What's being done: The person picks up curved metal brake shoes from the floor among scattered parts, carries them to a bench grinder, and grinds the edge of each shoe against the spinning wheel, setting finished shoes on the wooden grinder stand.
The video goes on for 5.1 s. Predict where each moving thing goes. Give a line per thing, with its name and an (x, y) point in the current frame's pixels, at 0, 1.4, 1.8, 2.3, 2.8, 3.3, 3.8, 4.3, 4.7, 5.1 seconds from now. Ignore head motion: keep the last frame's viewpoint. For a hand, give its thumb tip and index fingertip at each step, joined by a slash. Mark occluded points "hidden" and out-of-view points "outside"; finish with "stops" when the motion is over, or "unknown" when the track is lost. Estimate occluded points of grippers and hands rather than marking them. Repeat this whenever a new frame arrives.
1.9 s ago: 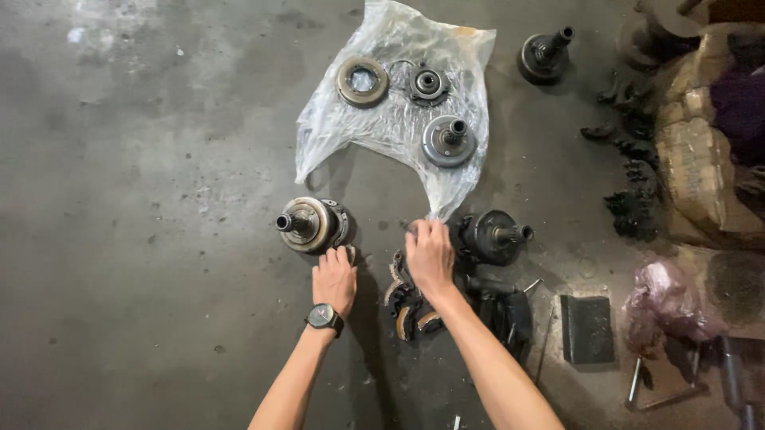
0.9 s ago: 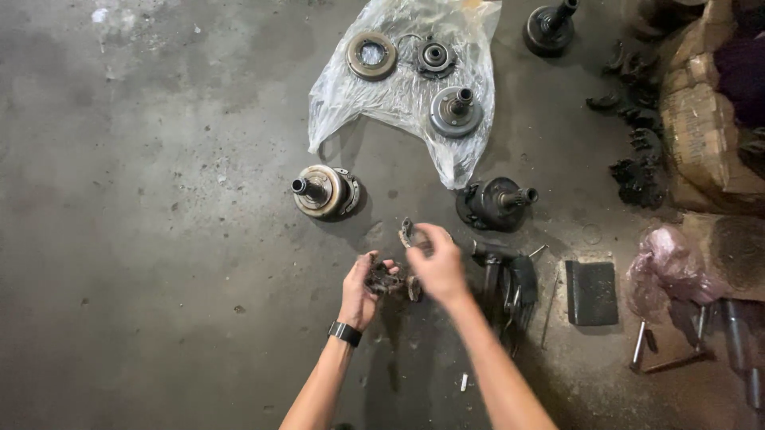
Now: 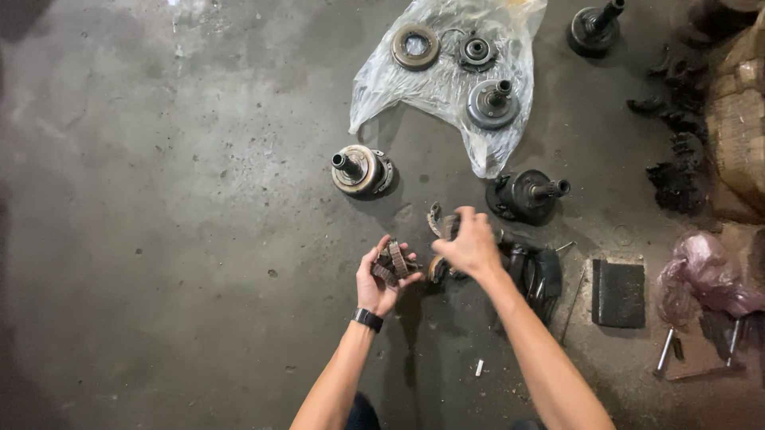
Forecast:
bunch of curved metal brake shoes: (393, 263) (386, 250) (358, 232) (261, 401) outside (68, 412) (117, 217) (129, 31) outside outside
curved metal brake shoe: hidden (435, 205) (438, 219) (354, 401) (281, 334) (202, 261) (116, 183) outside outside hidden
left hand: (376, 249)/(389, 235) (364, 232)/(384, 217) (342, 208)/(363, 191) (226, 370)/(263, 334) outside (55, 367)/(111, 341) (64, 185)/(120, 163) outside outside outside
right hand: (439, 245)/(463, 213) (437, 214)/(454, 196) (430, 223)/(432, 217) (326, 420)/(357, 384) outside outside/(39, 415) (110, 200)/(129, 159) outside outside outside

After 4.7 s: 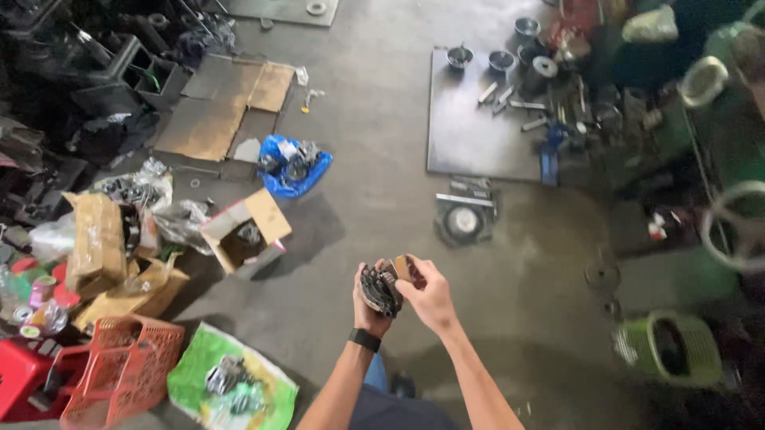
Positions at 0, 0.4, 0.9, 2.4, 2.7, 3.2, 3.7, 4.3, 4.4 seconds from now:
bunch of curved metal brake shoes: (379, 288) (384, 209) (395, 135) outside outside outside outside outside outside
left hand: (360, 265)/(384, 259) (371, 195)/(389, 190) (385, 129)/(398, 130) outside outside outside outside outside outside
right hand: (400, 281)/(406, 256) (395, 190)/(400, 184) (388, 126)/(402, 113) outside outside outside outside outside outside

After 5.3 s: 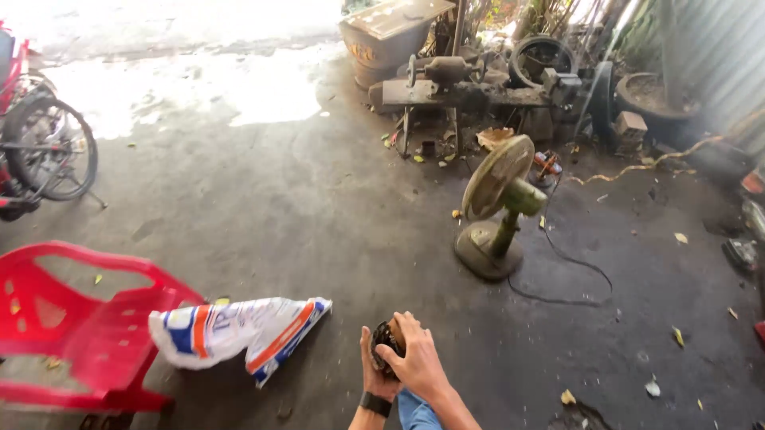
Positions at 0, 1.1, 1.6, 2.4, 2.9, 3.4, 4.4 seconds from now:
bunch of curved metal brake shoes: (386, 345) (367, 223) (352, 204) (334, 227) (324, 241) (321, 242) (296, 193)
green electric fan with wire guard: (497, 199) (497, 199) (497, 199) (490, 285) (463, 210) (446, 166) (372, 98)
left hand: (363, 329)/(399, 320) (348, 202)/(381, 214) (333, 186)/(363, 196) unknown
right hand: (380, 347)/(402, 312) (440, 304)/(448, 302) (445, 291)/(459, 285) (546, 321)/(547, 334) (527, 250)/(519, 255) (511, 209)/(506, 209) (454, 164)/(455, 170)

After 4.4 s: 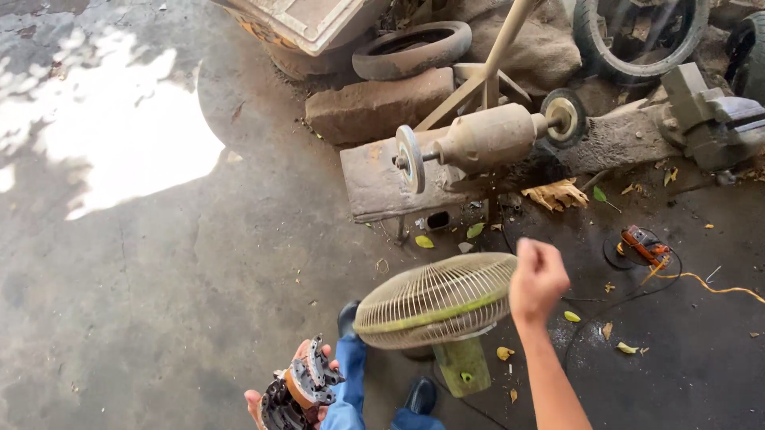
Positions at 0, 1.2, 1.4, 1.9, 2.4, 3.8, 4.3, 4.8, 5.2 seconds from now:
bunch of curved metal brake shoes: (301, 388) (314, 332) (341, 332) (352, 344) (352, 342) (349, 355) (349, 353) (348, 356) (354, 353)
curved metal brake shoe: hidden hidden hidden (375, 333) (418, 344) (472, 276) stops
left hand: (255, 380)/(316, 341) (273, 312)/(332, 296) (306, 311)/(359, 296) (330, 320)/(374, 307) (329, 320)/(373, 307) (314, 334)/(365, 317) (314, 333)/(365, 315) (312, 336)/(364, 317) (321, 331)/(370, 314)
right hand: (521, 242)/(520, 243) (497, 299)/(511, 293) (449, 354)/(452, 350) (378, 349)/(380, 331) (433, 345)/(418, 332) (469, 267)/(468, 260) stops

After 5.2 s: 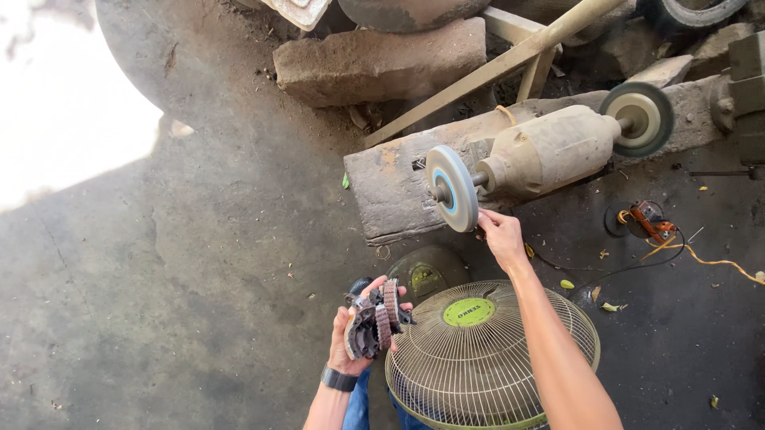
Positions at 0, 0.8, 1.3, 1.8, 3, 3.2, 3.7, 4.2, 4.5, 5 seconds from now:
curved metal brake shoe: (482, 225) (481, 225) (481, 218) (483, 232) (481, 213) (482, 213) (482, 224) (478, 213) (489, 221) (516, 270)
right hand: (477, 215)/(471, 208) (476, 214)/(471, 209) (479, 210)/(473, 202) (493, 231)/(484, 224) (481, 204)/(474, 197) (481, 203)/(474, 196) (493, 223)/(482, 215) (478, 203)/(472, 195) (493, 215)/(485, 207) (524, 279)/(515, 249)

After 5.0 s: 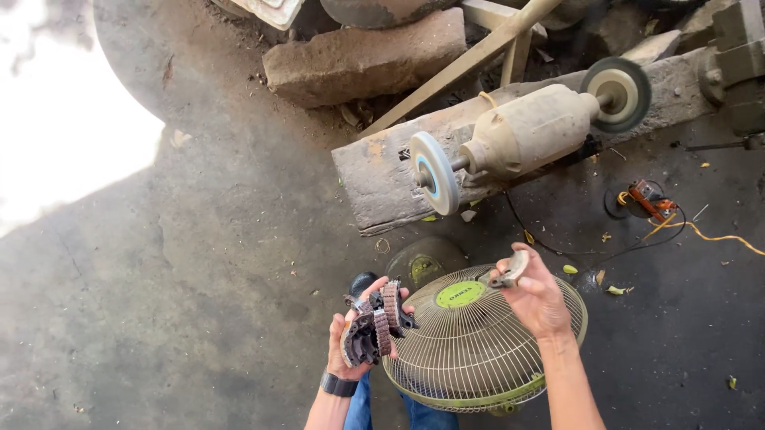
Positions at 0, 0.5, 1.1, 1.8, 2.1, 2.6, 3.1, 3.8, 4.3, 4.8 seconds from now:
bunch of curved metal brake shoes: (375, 325) (377, 326) (379, 330) (367, 330) (368, 332) (372, 327) (370, 320) (406, 298) (412, 299) (391, 316)
curved metal brake shoe: (512, 270) (496, 259) (483, 225) (468, 217) (467, 220) (464, 213) (407, 265) (364, 196) stops
curved metal brake shoe: hidden hidden hidden hidden hidden hidden hidden hidden (474, 313) (473, 227)
left hand: (333, 315)/(383, 277) (337, 312)/(387, 278) (338, 315)/(387, 281) (321, 322)/(373, 280) (324, 323)/(374, 281) (325, 319)/(377, 276) (326, 318)/(373, 272) (367, 304)/(401, 260) (381, 286)/(415, 256) (359, 303)/(391, 271)
right hand: (521, 279)/(512, 249) (514, 260)/(499, 249) (489, 225)/(485, 213) (470, 207)/(462, 202) (476, 213)/(467, 208) (473, 203)/(466, 199) (423, 261)/(421, 252) (384, 354)/(392, 325) (489, 335)/(471, 301) (482, 231)/(476, 216)

